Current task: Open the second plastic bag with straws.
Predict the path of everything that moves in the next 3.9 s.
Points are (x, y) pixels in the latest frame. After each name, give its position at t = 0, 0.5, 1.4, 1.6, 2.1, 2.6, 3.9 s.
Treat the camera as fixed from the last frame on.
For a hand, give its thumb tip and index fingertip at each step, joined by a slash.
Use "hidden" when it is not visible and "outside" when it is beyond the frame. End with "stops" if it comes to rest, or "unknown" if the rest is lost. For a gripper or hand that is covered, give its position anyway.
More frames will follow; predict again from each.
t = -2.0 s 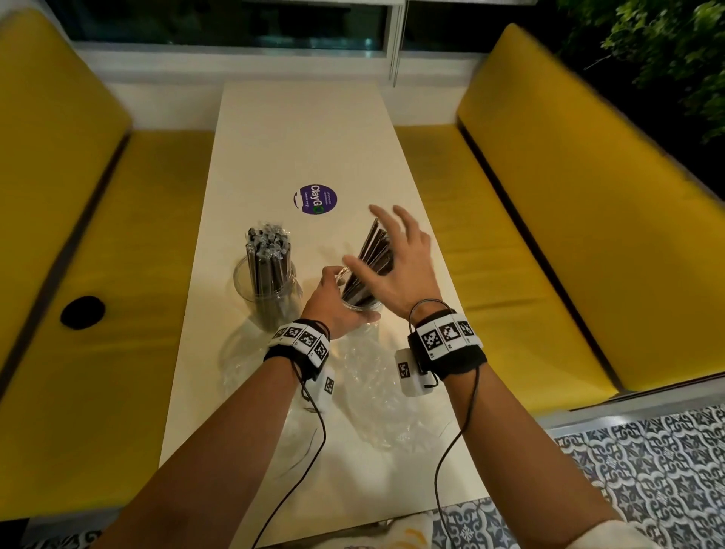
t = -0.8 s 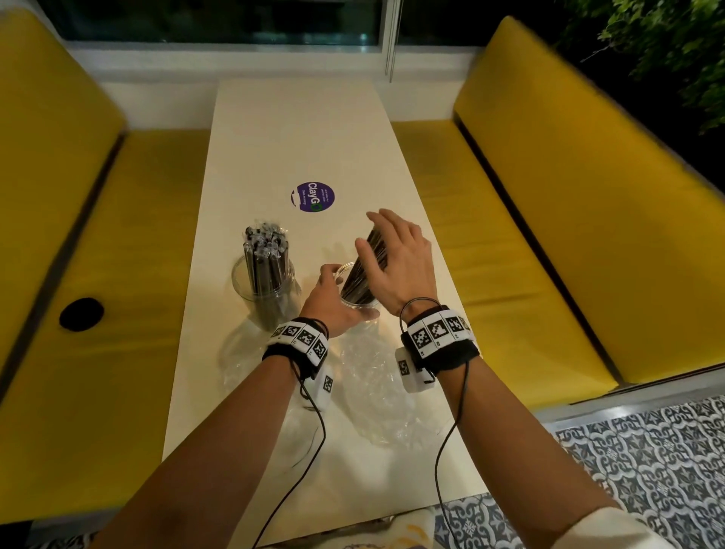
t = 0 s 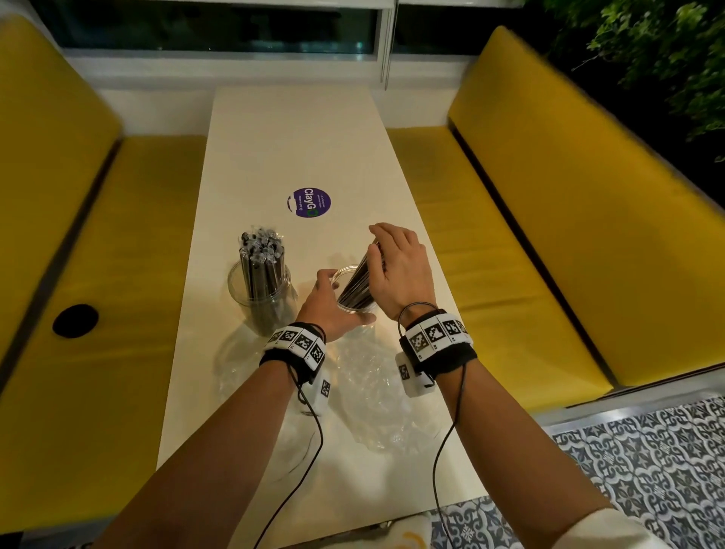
bundle of wrapped black straws: (264, 273) (264, 273) (247, 260) (247, 260) (253, 258) (257, 257) (256, 278)
left hand: (374, 317)/(337, 275) (377, 309)/(324, 260) (283, 304)/(252, 259) (283, 306)/(257, 264) (291, 296)/(257, 264) (288, 297)/(250, 259) (289, 302)/(249, 260)
right hand: (375, 246)/(371, 231) (383, 234)/(379, 217) (256, 257)/(252, 241) (238, 270)/(244, 235) (249, 235)/(249, 216) (248, 217)/(243, 213) (240, 224)/(248, 225)

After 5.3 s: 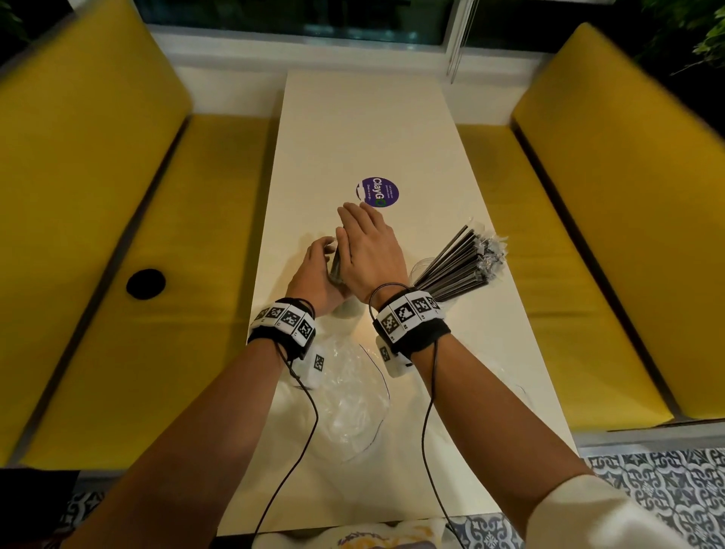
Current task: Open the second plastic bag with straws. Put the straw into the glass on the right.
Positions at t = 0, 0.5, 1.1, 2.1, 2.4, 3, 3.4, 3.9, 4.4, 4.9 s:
bundle of wrapped black straws: (336, 260) (353, 255) stops
clear plastic bag with dark seal line: (349, 396) (349, 396) (349, 396) (378, 384) (382, 355) (357, 388) (361, 350) (378, 336) (375, 359) (308, 435)
clear crinkled plastic bag: hidden (453, 418) (453, 418) (430, 378) (422, 363) (382, 393) (381, 390) (401, 367) (411, 389) (330, 486)
left hand: (363, 287)/(333, 243) (348, 292)/(308, 263) (362, 372)/(339, 360) (396, 376)/(394, 372) (406, 389)/(393, 349) (373, 412)/(384, 392) (373, 367)/(393, 366) (394, 348)/(370, 327) (380, 357)/(384, 342) (309, 420)/(307, 423)
right hand: (341, 229)/(342, 213) (387, 246)/(373, 246) (506, 363)/(505, 343) (406, 364)/(412, 348) (413, 349)/(413, 341) (380, 381)/(384, 365) (361, 412)/(381, 371) (405, 368)/(401, 357) (402, 384)/(412, 366) (351, 436)/(349, 435)

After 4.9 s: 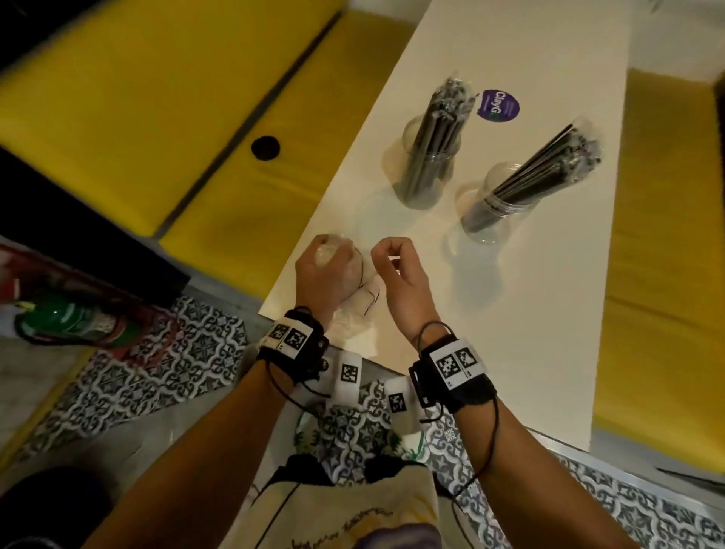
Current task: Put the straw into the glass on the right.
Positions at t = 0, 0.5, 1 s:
clear plastic bag with dark seal line: (349, 289) (223, 356) hidden
clear crinkled plastic bag: (349, 289) (222, 356) hidden
left hand: (351, 241)/(349, 244) (209, 323)/(201, 331) unknown
right hand: (378, 251)/(378, 253) (265, 384)/(263, 385) unknown

